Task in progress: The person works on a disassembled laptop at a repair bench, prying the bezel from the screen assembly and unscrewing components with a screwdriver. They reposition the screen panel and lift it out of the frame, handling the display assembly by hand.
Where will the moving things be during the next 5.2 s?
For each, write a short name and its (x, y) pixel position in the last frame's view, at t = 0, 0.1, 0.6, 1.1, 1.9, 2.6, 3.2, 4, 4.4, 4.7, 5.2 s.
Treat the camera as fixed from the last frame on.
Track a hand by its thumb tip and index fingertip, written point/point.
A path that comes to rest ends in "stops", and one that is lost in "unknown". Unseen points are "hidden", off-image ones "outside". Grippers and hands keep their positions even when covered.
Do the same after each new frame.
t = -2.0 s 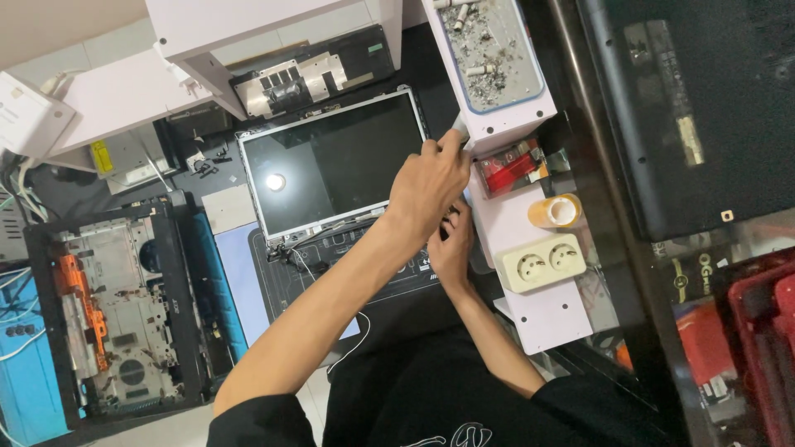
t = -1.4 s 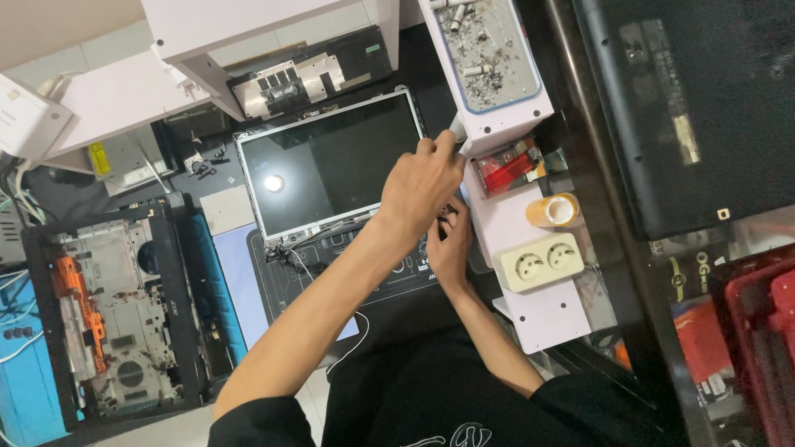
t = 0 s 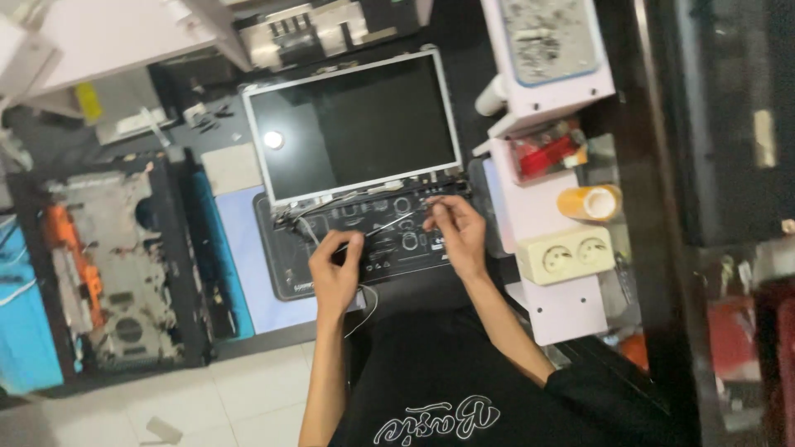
black-handled screwdriver: (376, 231) (367, 237) (348, 247) (351, 249) (276, 230) (301, 222) (300, 225) (304, 225) (299, 226) (333, 215) (333, 214)
thin metal hinge bracket: (451, 109) (451, 109) (451, 109) (451, 109) (451, 109) (451, 109) (449, 114) (460, 91) (396, 128) (359, 142) (342, 144)
left hand: (358, 236)/(358, 240) (357, 239)/(357, 242) (336, 248)/(337, 251) (339, 251)/(339, 254) (279, 255)/(281, 254) (302, 247)/(303, 246) (300, 249)/(302, 247) (301, 249)/(305, 248) (302, 247)/(306, 243) (351, 224)/(353, 222) (351, 225)/(356, 224)
right hand: (435, 206)/(429, 203) (438, 206)/(429, 205) (420, 206)/(413, 204) (389, 232)/(382, 223) (456, 193)/(470, 171) (455, 193)/(462, 182) (448, 184)/(454, 177) (436, 180)/(441, 177) (403, 221)/(408, 219) (377, 239)/(383, 238) (365, 255)/(373, 247)

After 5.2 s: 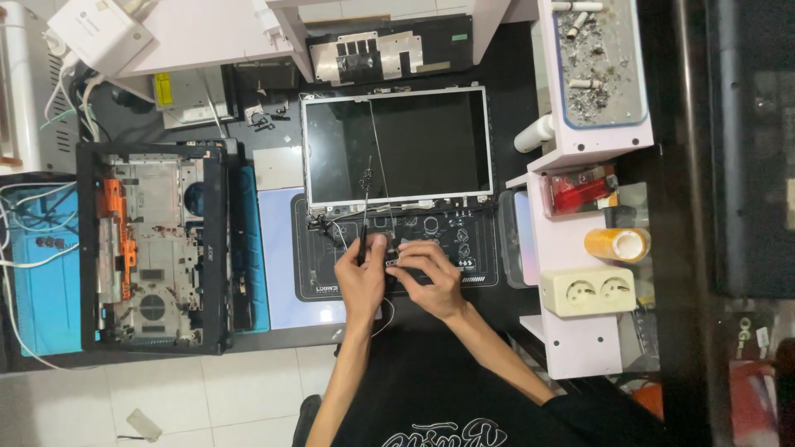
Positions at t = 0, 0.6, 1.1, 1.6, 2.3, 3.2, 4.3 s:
black-handled screwdriver: (364, 227) (168, 298) (141, 312) (122, 299) (268, 185) (287, 214) (263, 255)
thin metal hinge bracket: (381, 164) (172, 225) stops
thin metal hinge bracket: (303, 155) (303, 155) (303, 155) (303, 155) (303, 155) (303, 155) (275, 176)
left hand: (380, 239)/(383, 240) (183, 298)/(191, 304) (150, 311)/(138, 314) (128, 301)/(140, 302) (260, 197)/(272, 202) (300, 239)/(295, 235) (271, 264)/(268, 261)
right hand: (391, 269)/(400, 263) (387, 248)/(388, 245) (363, 249)/(365, 246) (369, 248)/(372, 245) (379, 181)/(390, 154) (351, 220)/(349, 186) (337, 233)/(330, 202)

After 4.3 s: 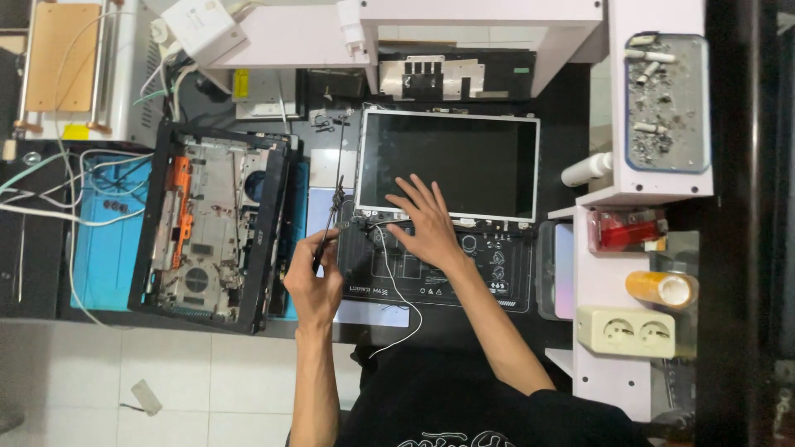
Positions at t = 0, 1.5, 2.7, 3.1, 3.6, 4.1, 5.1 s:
black-handled screwdriver: (327, 235) (322, 223) (355, 220) stops
thin metal hinge bracket: (339, 168) (219, 209) stops
left hand: (331, 244)/(330, 241) (323, 237)/(317, 230) (385, 199)/(366, 177) (376, 195)/(360, 176) (383, 194)/(368, 179) (376, 187)/(358, 174) (369, 171)/(367, 174)
right hand: (388, 229)/(387, 199) (440, 226)/(440, 213) (511, 202)/(551, 177) (514, 195)/(557, 175) (510, 198)/(567, 171) stops

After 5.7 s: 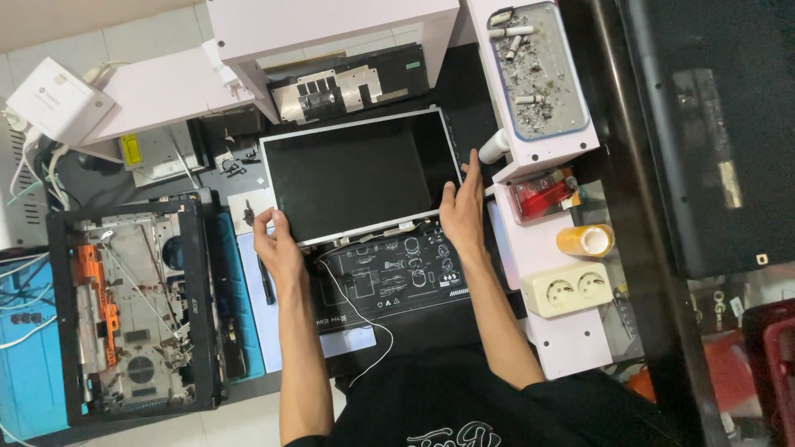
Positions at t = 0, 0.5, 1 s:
right hand: (450, 184)/(478, 150) (450, 184)/(480, 151) (454, 187)/(450, 171)

